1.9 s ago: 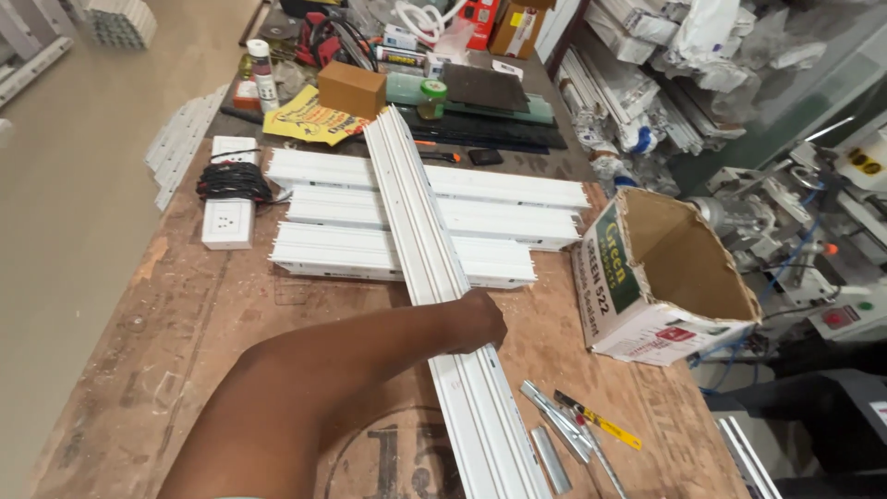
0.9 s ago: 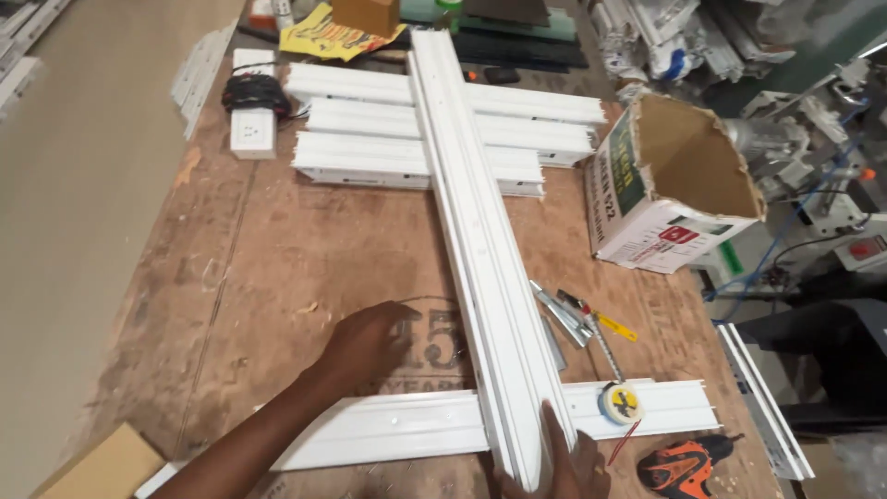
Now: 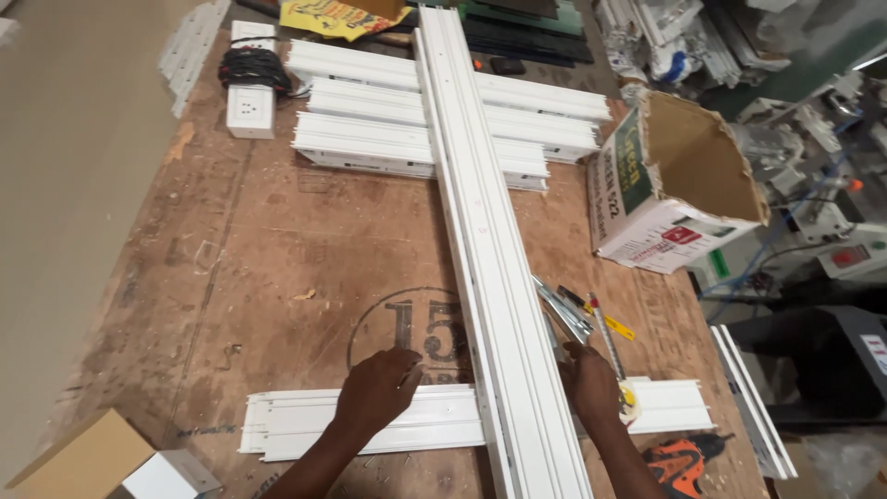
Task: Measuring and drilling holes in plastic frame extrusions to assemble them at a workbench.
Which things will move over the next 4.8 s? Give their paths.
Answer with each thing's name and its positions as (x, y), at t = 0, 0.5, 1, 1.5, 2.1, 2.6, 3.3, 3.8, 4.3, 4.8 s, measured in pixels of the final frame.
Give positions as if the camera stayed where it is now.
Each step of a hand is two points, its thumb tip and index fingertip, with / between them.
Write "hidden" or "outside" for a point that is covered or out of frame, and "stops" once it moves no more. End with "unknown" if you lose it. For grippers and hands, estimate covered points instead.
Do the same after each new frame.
short steel reinforcement channel: hidden (558, 344) (583, 368) outside outside outside outside outside outside hidden
left hand: (419, 370)/(415, 360) (418, 369)/(411, 364) (432, 372)/(432, 350) outside outside outside (617, 418)/(603, 369) (613, 415)/(598, 371) stops
right hand: (562, 364)/(567, 344) (568, 353)/(565, 327) (602, 385)/(597, 379) outside outside outside outside outside outside outside

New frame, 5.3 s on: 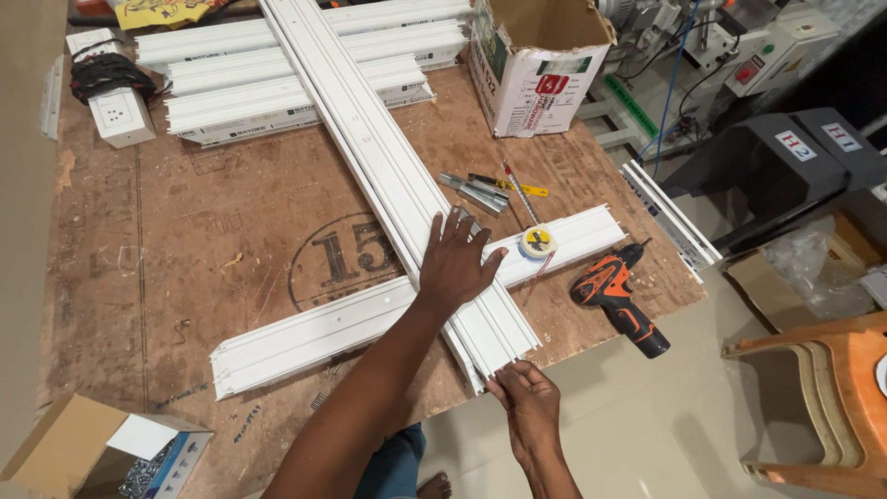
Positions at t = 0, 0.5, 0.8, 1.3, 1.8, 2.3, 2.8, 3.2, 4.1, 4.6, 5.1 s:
tape measure: (538, 243) (538, 243) (538, 243) (542, 242) (622, 420) outside outside outside (550, 434) (532, 401) (523, 388)
right hand: (503, 370)/(504, 368) (509, 376)/(509, 373) (582, 311)/(585, 306) (524, 254)/(553, 223) (633, 424)/(617, 392) outside outside/(591, 494) outside/(584, 481) (558, 432)/(551, 404) (541, 398)/(545, 376) (530, 385)/(538, 364)

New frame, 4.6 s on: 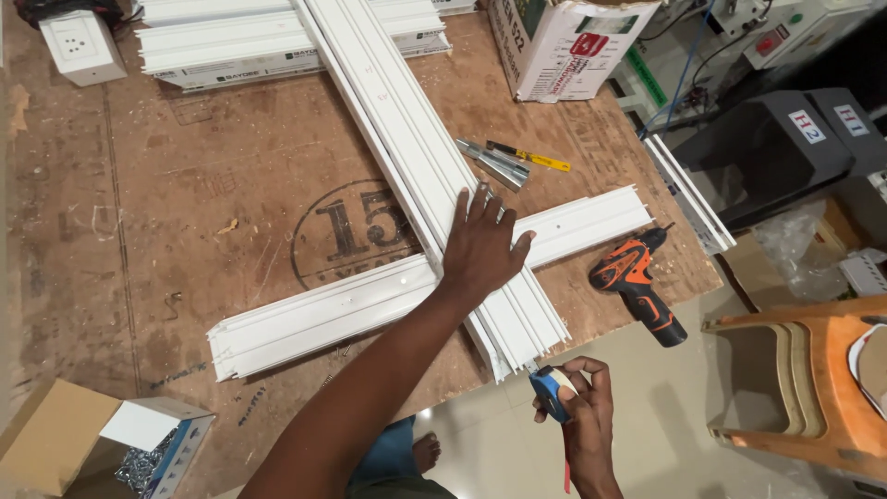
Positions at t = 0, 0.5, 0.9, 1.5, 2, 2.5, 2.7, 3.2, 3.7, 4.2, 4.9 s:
tape measure: (553, 392) (545, 378) (547, 379) (602, 453) (642, 481) (542, 382) (533, 376) (529, 368) (529, 365) (528, 366) (585, 316)
small metal screw: hidden hidden hidden hidden hidden hidden (383, 336) (426, 236) (431, 213) (434, 218) (427, 215)
left hand: (529, 233)/(507, 213) (526, 233)/(504, 214) (528, 241)/(519, 213) (362, 388)/(355, 364) (363, 372)/(359, 360) (369, 365)/(371, 355) (388, 342)/(392, 331) (432, 253)/(433, 240) (443, 230)/(446, 220) (443, 238)/(451, 209) (446, 240)/(452, 199)
right hand: (564, 391)/(567, 367) (555, 378)/(561, 355) (558, 377)/(563, 354) (611, 450)/(610, 427) (657, 476)/(643, 441) (559, 375)/(547, 350) (551, 375)/(540, 351) (547, 370)/(539, 354) (546, 372)/(540, 357) (546, 373)/(541, 358) (594, 333)/(607, 314)

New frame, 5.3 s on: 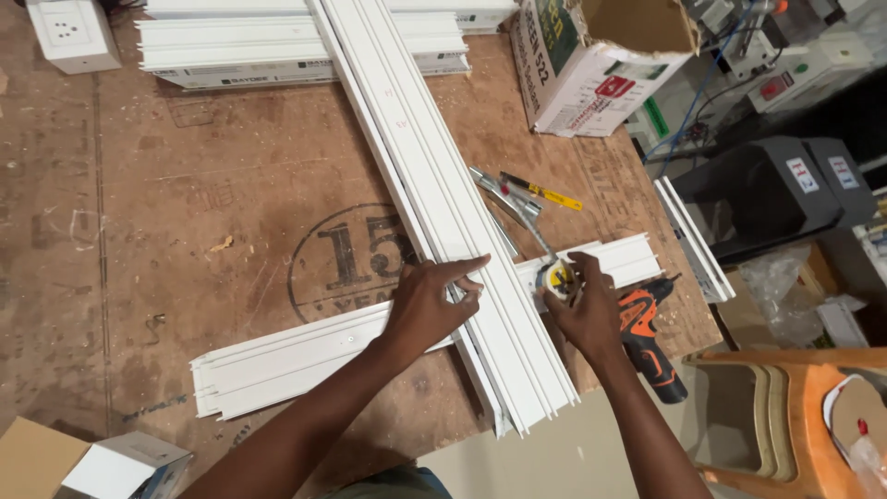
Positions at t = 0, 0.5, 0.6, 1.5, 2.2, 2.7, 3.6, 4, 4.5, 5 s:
orange and black cordless drill: (643, 326) (636, 315) (636, 317) (577, 284) (571, 281) (564, 265) (564, 261) (552, 266) (549, 276) (544, 282)
left hand: (476, 299)/(486, 259) (478, 301)/(487, 259) (477, 300)/(486, 259) (475, 305)/(485, 256) (472, 305)/(490, 258) (477, 262)/(486, 228) (586, 266)/(624, 219) (580, 279)/(611, 235) (573, 287)/(596, 244) (573, 295)/(590, 245)
right hand: (543, 293)/(573, 259) (626, 350)/(650, 294) (624, 350)/(650, 292) (551, 323)/(547, 273) (548, 325)/(520, 270) (540, 311)/(512, 264) (539, 309)/(547, 278) (538, 317)/(544, 274) (538, 322)/(546, 291) (544, 324)/(541, 281)

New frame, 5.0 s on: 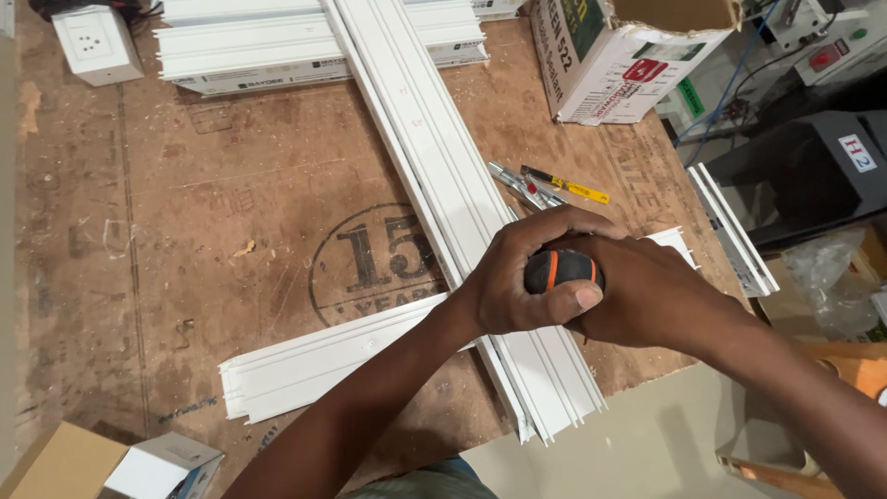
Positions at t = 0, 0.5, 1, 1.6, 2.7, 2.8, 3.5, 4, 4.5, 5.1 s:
orange and black cordless drill: (563, 277) (573, 279) (570, 285) (573, 282) (573, 201) (572, 202) (551, 197) (544, 198) stops
small metal screw: hidden hidden hidden (431, 339) (470, 221) (470, 222) (476, 233) (473, 235) (472, 241) hidden
left hand: (589, 294)/(609, 242) (431, 378)/(427, 367) (372, 405)/(370, 394) (428, 374)/(422, 357) (474, 228)/(481, 218) (475, 228)/(480, 220) (449, 243)/(476, 233) (448, 246)/(474, 237) (530, 160)/(566, 137) (542, 160)/(596, 123)
right hand: (561, 322)/(558, 277) (566, 330)/(526, 286) (567, 337)/(522, 292) (560, 328)/(527, 275) (546, 248)/(535, 209) (545, 250)/(536, 212) (532, 245)/(534, 214) (530, 247)/(531, 215) (523, 252)/(530, 214) (516, 246)/(529, 215)

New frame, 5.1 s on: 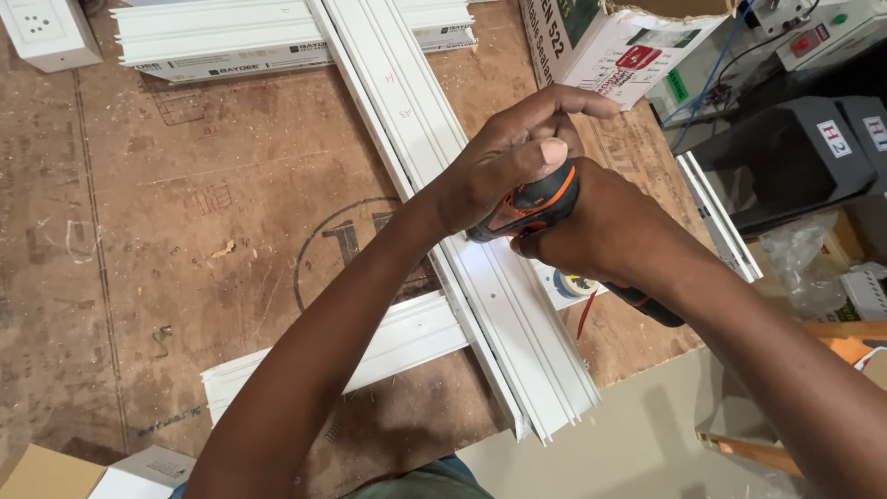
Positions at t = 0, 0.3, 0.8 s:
left hand: (548, 160)/(604, 114) (548, 158)/(607, 120) (531, 171)/(583, 152)

